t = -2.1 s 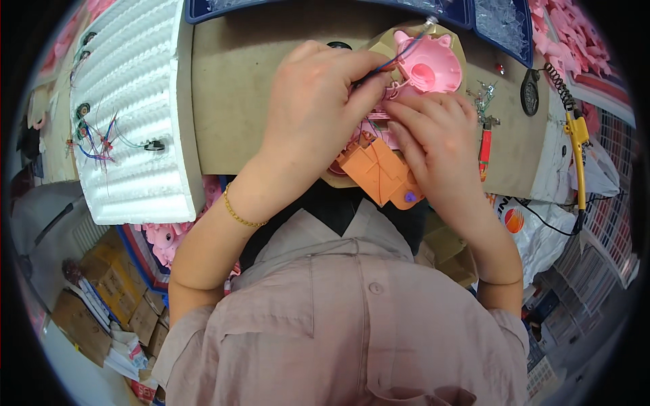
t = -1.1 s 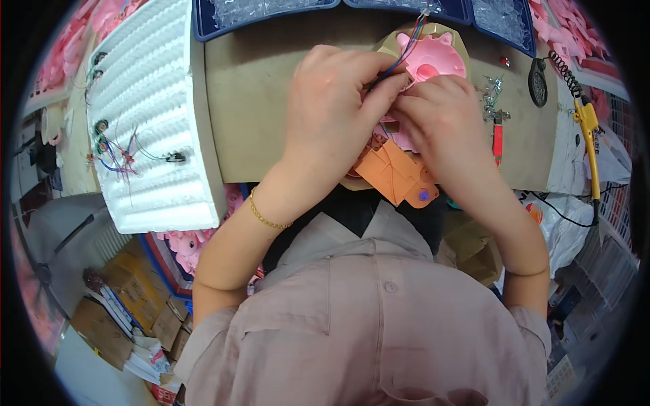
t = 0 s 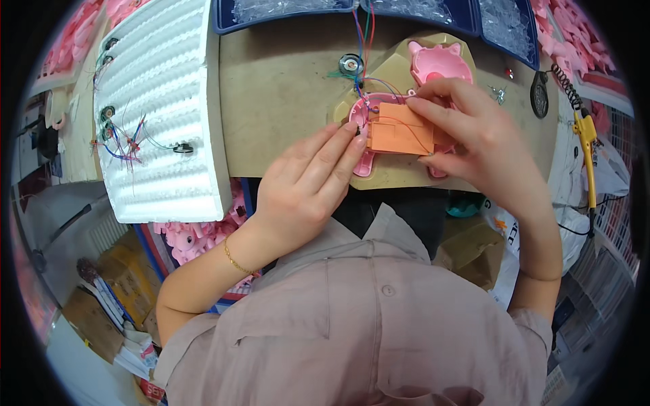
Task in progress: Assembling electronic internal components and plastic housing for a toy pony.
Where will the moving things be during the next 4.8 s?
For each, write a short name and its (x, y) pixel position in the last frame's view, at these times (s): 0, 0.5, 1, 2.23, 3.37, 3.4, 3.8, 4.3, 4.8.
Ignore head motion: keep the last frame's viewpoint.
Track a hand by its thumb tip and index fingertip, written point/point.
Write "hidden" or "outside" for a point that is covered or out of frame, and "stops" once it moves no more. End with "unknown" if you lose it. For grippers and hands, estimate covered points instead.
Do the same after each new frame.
orange gearbox module: (408, 130) (411, 131) (421, 124) (426, 128) stops
small round speaker: (350, 65) (350, 65) (350, 65) hidden (430, 82) stops
colored wire bundle with LEDs: (365, 43) (365, 43) (365, 43) (415, 68) (417, 65) (412, 64) (430, 99) (450, 145) (465, 161)
left hand: (338, 170)/(358, 136) (339, 172)/(360, 138) (403, 150)/(420, 115) (393, 93)/(385, 85) (397, 90)/(388, 88) (396, 89)/(388, 88) (402, 129)/(400, 107) (389, 151)/(406, 131) (429, 159)/(448, 139)
right hand: (444, 157)/(416, 104) (441, 158)/(422, 105) (443, 152)/(455, 112) (451, 97)/(445, 81) (439, 95)/(444, 90) (439, 97)/(443, 93) (439, 161)/(443, 146) (470, 175)/(469, 167) (490, 160)/(485, 151)

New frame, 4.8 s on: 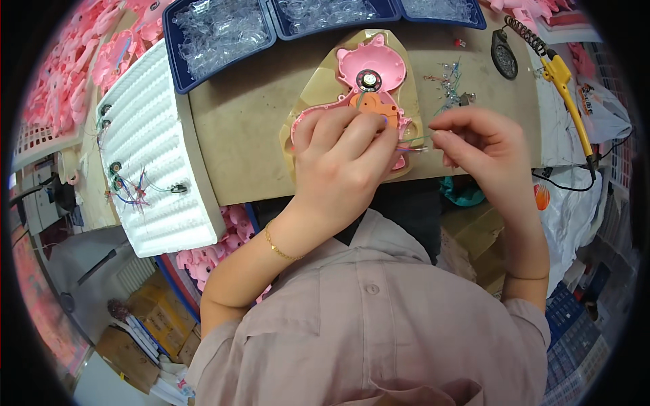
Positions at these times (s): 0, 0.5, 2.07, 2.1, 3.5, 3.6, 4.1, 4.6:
colored wire bundle with LEDs: (408, 145) (358, 174) (331, 132) (328, 133) (345, 145) (345, 145) hidden hidden
pink pony housing half with blue linkage: hidden hidden hidden hidden (165, 172) (182, 136) (265, 102) (277, 167)
left hand: (381, 154)/(390, 129) (344, 153)/(345, 130) (362, 176)/(373, 147) (362, 176)/(372, 146) (106, 186)/(116, 147) (105, 174)/(120, 129) (161, 124)/(202, 89) (163, 181)/(294, 139)
right hand: (438, 136)/(431, 129) (421, 173)/(425, 165) (411, 74)/(406, 61) (407, 57)/(403, 45) (416, 149)/(422, 123) (407, 146)/(413, 121) (414, 142)/(416, 98) (369, 89)/(349, 69)

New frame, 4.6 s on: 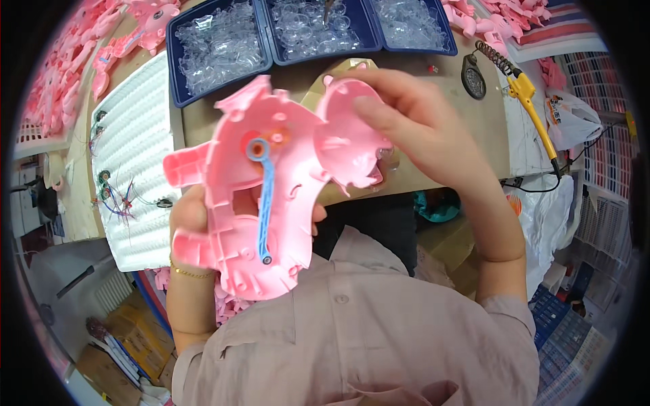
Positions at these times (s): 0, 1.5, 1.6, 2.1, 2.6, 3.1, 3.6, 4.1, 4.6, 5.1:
pink pony housing half with blue linkage: (276, 178) (309, 141) (306, 141) (300, 146) (304, 141) (307, 139) (304, 143) (313, 135) (381, 134) (365, 121)
left hand: (174, 182)/(289, 154) (315, 183)/(304, 160) (315, 184)/(305, 161) (315, 178)/(293, 145) (321, 176)/(306, 149) (319, 177)/(308, 153) (318, 175)/(301, 152) (325, 179)/(307, 147) (326, 150)/(351, 110) (322, 165)/(326, 144)
right hand: (356, 112)/(339, 94) (340, 179)/(328, 159) (339, 181)/(330, 159) (331, 170)/(331, 155) (337, 169)/(334, 152) (333, 169)/(329, 150) (332, 168)/(336, 159) (340, 163)/(343, 152) (365, 153)/(331, 113) (366, 140)/(341, 114)

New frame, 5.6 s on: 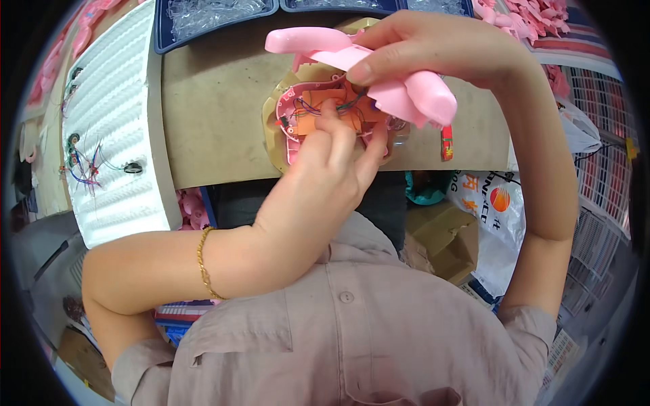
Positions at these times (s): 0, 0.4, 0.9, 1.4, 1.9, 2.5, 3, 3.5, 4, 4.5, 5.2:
pink pony housing half with blue linkage: (371, 71) (368, 79) (340, 102) (336, 99) (331, 96) (363, 87) stops
left hand: (335, 168)/(361, 126) (323, 160)/(339, 128) (258, 177)/(264, 157) (278, 157)/(277, 128) (286, 124)/(277, 86) (338, 142)/(370, 85) (329, 140)/(357, 77) (336, 136)/(360, 80) (351, 134)/(353, 82) (336, 140)/(356, 81) (335, 142)/(364, 76)
right hand: (350, 71)/(352, 74) (362, 107)/(345, 61) (373, 139)/(317, 83) (376, 143)/(329, 79) (370, 138)/(322, 79) (381, 139)/(370, 155) (380, 143)/(370, 162) (401, 149)/(398, 170) (340, 21)/(348, 25) (419, 85)/(411, 93) (408, 133)/(408, 122)

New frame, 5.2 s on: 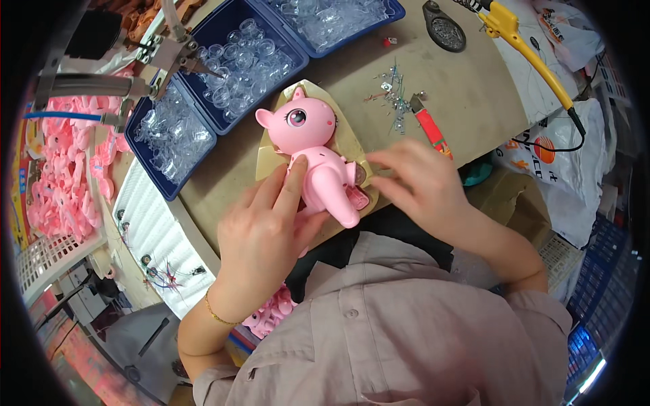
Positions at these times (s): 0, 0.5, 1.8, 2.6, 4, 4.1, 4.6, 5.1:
pink pony housing half with blue linkage: (314, 162) (315, 162) (318, 151) (319, 154) (318, 154) (312, 159) (308, 176) (308, 176)
black pneumatic screwdriver: (117, 51) (117, 51) outside outside (439, 105) (409, 93) hidden hidden
left hand: (316, 215)/(304, 157) (326, 214)/(310, 161) (322, 175)/(297, 132) (328, 167)/(301, 127) (309, 168)/(300, 122) (312, 170)/(295, 121) (190, 120)/(191, 115) (165, 133)/(161, 123)
right hand: (377, 174)/(375, 161) (337, 113)/(339, 124) unknown

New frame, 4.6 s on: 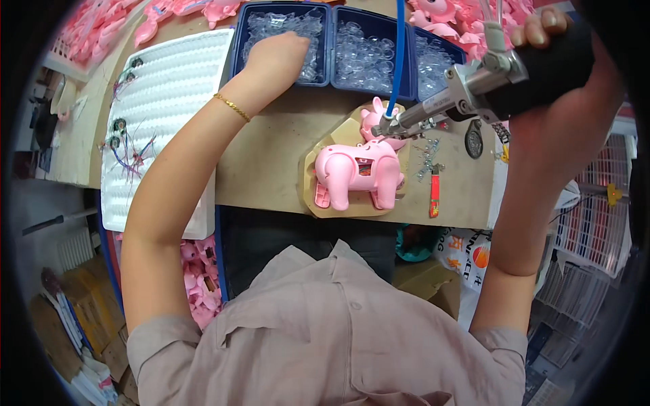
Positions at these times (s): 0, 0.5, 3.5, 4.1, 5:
pink pony housing half with blue linkage: (366, 162) (366, 162) (369, 152) (372, 155) (256, 166)
black pneumatic screwdriver: (528, 79) (518, 58) (399, 21) (399, 21) hidden
clear plastic ring: hidden hidden hidden (407, 179) (252, 152)
left hand: (290, 55)/(292, 53) (289, 43)/(287, 34) (338, 193)/(348, 159) (348, 193)/(364, 142) (314, 215)/(305, 164)

